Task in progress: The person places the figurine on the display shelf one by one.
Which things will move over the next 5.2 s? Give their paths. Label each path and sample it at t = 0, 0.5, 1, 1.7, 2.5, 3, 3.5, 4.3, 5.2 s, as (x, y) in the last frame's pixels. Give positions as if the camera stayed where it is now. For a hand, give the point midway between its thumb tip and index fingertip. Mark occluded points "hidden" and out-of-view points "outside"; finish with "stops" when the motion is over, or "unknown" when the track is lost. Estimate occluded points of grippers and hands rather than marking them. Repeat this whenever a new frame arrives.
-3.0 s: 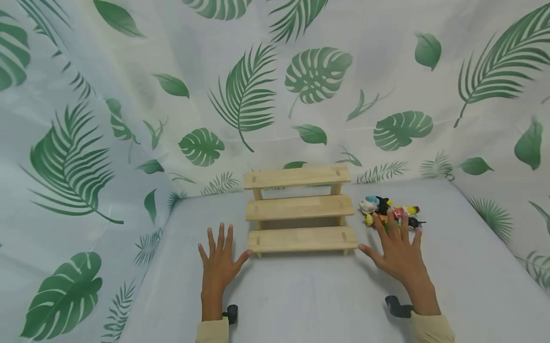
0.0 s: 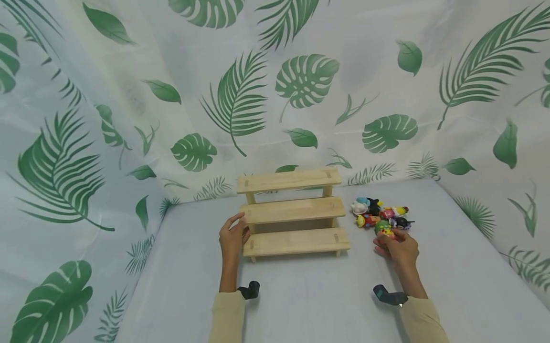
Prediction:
pink and green figurine: (386, 230) (386, 230) (389, 228) (384, 225) (385, 228) (383, 222) (377, 210) (334, 179) (281, 172)
right hand: (394, 231) (396, 229) (397, 223) (398, 220) (395, 219) (392, 221) (386, 209) (346, 180) (292, 173)

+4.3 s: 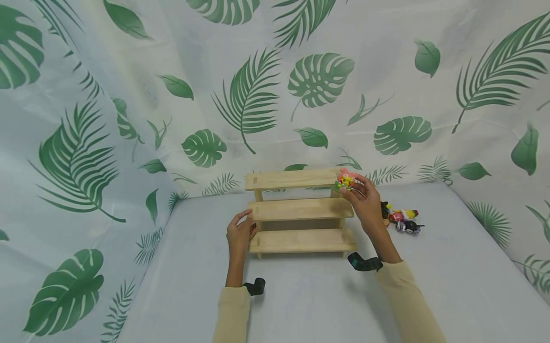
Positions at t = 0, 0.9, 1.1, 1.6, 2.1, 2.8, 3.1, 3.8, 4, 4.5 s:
pink and green figurine: (345, 180) (292, 171) (287, 171) (280, 171) (274, 172) (268, 172) stops
right hand: (356, 182) (302, 172) (297, 171) (291, 171) (284, 171) (278, 171) stops

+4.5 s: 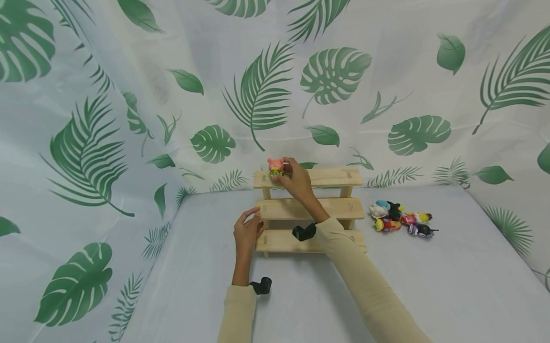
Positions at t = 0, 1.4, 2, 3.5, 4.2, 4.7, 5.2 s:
right hand: (287, 168) (286, 168) (286, 168) (353, 187) (407, 221) (446, 237) (442, 233)

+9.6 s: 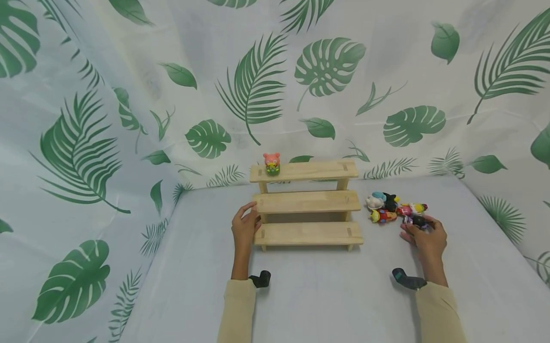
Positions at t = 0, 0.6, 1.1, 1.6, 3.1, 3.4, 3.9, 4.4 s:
black and purple figurine: (417, 221) (417, 221) (417, 221) (413, 222) (402, 202) (394, 191) (387, 181) (378, 168)
right hand: (423, 219) (424, 219) (424, 221) (424, 220) (408, 197) (398, 189) (393, 176) (385, 165)

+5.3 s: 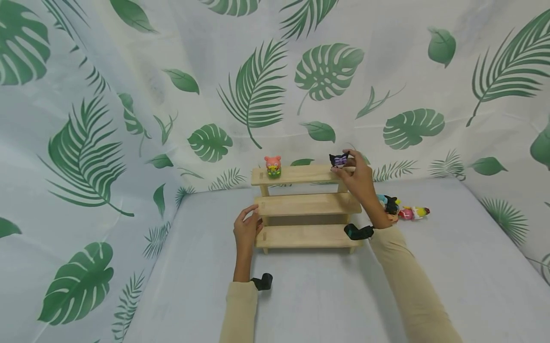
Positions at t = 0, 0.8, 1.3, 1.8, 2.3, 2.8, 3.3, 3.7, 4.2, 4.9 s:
black and purple figurine: (339, 162) (329, 163) stops
right hand: (347, 160) (336, 164) (337, 161) (337, 163) (336, 163) (339, 164) (350, 166) (370, 173) (396, 204) (397, 223)

